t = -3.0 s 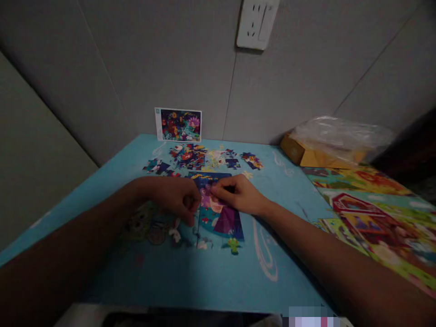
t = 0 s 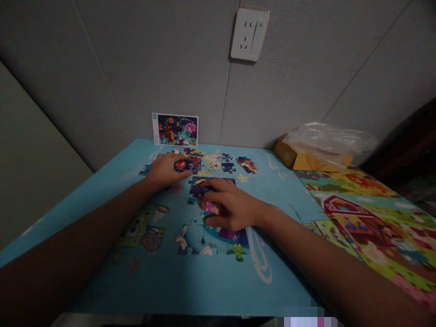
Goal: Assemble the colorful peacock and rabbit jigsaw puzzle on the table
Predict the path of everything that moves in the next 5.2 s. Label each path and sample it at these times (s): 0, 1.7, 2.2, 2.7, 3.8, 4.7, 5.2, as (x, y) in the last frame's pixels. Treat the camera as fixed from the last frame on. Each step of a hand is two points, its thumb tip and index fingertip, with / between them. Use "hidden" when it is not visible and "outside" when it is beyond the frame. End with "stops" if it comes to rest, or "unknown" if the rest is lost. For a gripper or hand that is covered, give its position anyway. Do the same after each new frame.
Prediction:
assembled peacock puzzle section: (217, 229) (217, 229) (217, 229) (217, 229) (217, 229) (217, 218) (216, 230)
teal leaf-patterned puzzle piece: hidden hidden hidden hidden (180, 163) (179, 187) (183, 190)
right hand: (206, 225)/(204, 210) (206, 223)/(204, 208) (206, 224)/(204, 209) (207, 223)/(204, 209) (225, 173)/(222, 172) (207, 201)/(208, 184) (206, 205)/(206, 190)

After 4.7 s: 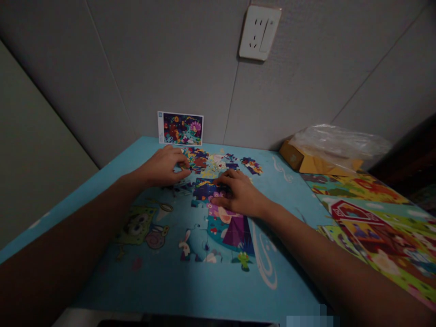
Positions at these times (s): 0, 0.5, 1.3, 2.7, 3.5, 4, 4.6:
assembled peacock puzzle section: (221, 219) (220, 231) stops
teal leaf-patterned puzzle piece: (183, 186) (187, 189) hidden (233, 168) (230, 171) hidden hidden
reddish-brown puzzle piece: (200, 162) (200, 162) (200, 162) (200, 162) (197, 163) (224, 167) (233, 168)
left hand: (190, 172)/(188, 170) (185, 190)/(184, 182) (192, 168)/(185, 158) (200, 174)/(200, 154) (199, 171)/(198, 158) (207, 179)/(209, 155) (198, 174)/(197, 156)
right hand: (211, 201)/(212, 184) (210, 205)/(210, 190) (242, 172)/(245, 177) (240, 169)/(241, 176) (234, 168)/(237, 175) (230, 167)/(232, 178) (240, 170)/(243, 178)

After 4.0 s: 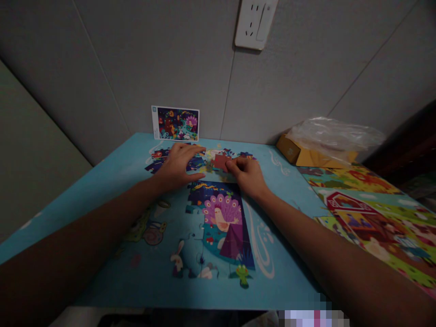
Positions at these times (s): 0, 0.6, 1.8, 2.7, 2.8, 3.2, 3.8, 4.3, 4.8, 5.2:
reddish-brown puzzle piece: (221, 162) (231, 163) hidden hidden hidden hidden hidden hidden hidden hidden
dark blue and purple puzzle piece: hidden (196, 163) (191, 165) (208, 168) (208, 168) (212, 162) (229, 152) (238, 161) hidden hidden
navy puzzle piece with orange markings: hidden hidden hidden hidden hidden hidden hidden hidden (190, 165) (208, 170)
left hand: (204, 175)/(205, 150) (195, 169)/(194, 152) (196, 171)/(189, 163) (205, 162)/(203, 156) (205, 161)/(203, 158) (208, 175)/(209, 150) (198, 161)/(200, 150) (191, 166)/(187, 162) (186, 170)/(187, 167) (200, 173)/(199, 173)
right hand: (228, 162)/(229, 173) (237, 165)/(240, 172) (238, 163)/(240, 170) (212, 175)/(221, 187) (211, 177)/(222, 189) (216, 171)/(217, 183) (232, 160)/(232, 170) (244, 164)/(243, 172) (233, 163)/(237, 174) (214, 176)/(216, 174)

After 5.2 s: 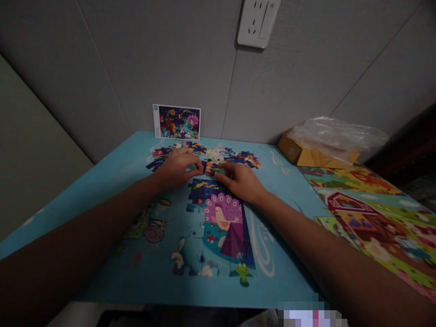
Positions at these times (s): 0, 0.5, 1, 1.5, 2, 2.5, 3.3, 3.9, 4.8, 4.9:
navy puzzle piece with orange markings: (208, 169) (249, 155) (249, 161) hidden hidden hidden hidden hidden hidden hidden
purple and teal puzzle piece with pink flower: hidden (180, 153) (180, 153) (190, 156) (214, 171) (213, 172) (204, 223) (199, 238) (206, 211) (206, 211)
left hand: (201, 171)/(200, 172) (167, 155)/(172, 148) (184, 159)/(178, 153) (188, 157)/(190, 148) (206, 169)/(211, 162) (204, 168)/(210, 162) (206, 178)/(209, 178) (205, 191)/(210, 189) (200, 206)/(208, 191) (199, 206)/(208, 189)
right hand: (215, 175)/(216, 172) (253, 156)/(250, 164) (246, 162)/(257, 168) (227, 163)/(231, 173) (218, 171)/(227, 181) (219, 170)/(227, 181) (211, 216)/(224, 217) (209, 231)/(224, 232) (217, 208)/(200, 205) (217, 209)/(201, 206)

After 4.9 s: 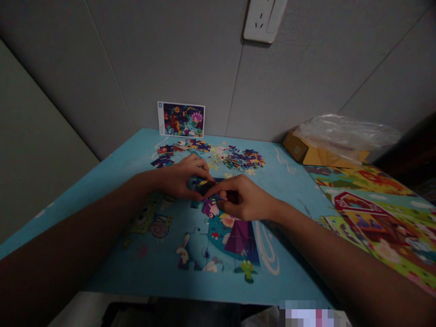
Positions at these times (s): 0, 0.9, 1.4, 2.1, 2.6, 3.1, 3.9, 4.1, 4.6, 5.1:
assembled peacock puzzle section: (223, 229) (223, 216) (226, 193) stops
purple and teal puzzle piece with pink flower: (211, 208) (215, 193) (211, 199) (191, 257) (192, 261) (192, 267) stops
left hand: (203, 203)/(213, 187) (203, 203)/(213, 182) (205, 197)/(215, 176) stops
right hand: (222, 206)/(206, 202) (218, 196)/(217, 182) (214, 200)/(211, 194) (195, 249)/(189, 243) (194, 255)/(187, 244) (192, 263)/(184, 249) (196, 263)/(188, 246) (198, 263)/(191, 251) (220, 243)/(197, 253) (207, 264)/(190, 250)

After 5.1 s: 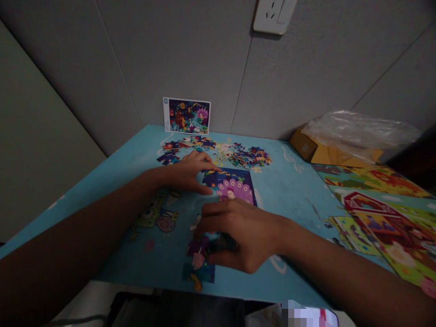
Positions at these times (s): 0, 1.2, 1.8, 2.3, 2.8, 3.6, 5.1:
purple and teal puzzle piece with pink flower: (200, 263) (258, 158) (268, 173) hidden hidden hidden hidden
dark puzzle piece with red flower: hidden hidden hidden (177, 143) (196, 143) (255, 155) (256, 153)
teal puzzle piece with white rabbit ears: hidden hidden hidden hidden hidden (187, 142) (227, 166)
left hand: (211, 194)/(220, 174) (213, 186)/(219, 173) (198, 155)/(200, 150) (183, 147)/(175, 140) (204, 150)/(198, 130) (185, 152)/(179, 153) (221, 167)/(226, 158)
right hand: (213, 259)/(196, 246) (263, 155)/(256, 152) (267, 173)/(266, 164) (256, 166)/(247, 164) (235, 163)/(234, 170) (262, 155)/(261, 163) (229, 173)/(238, 187)

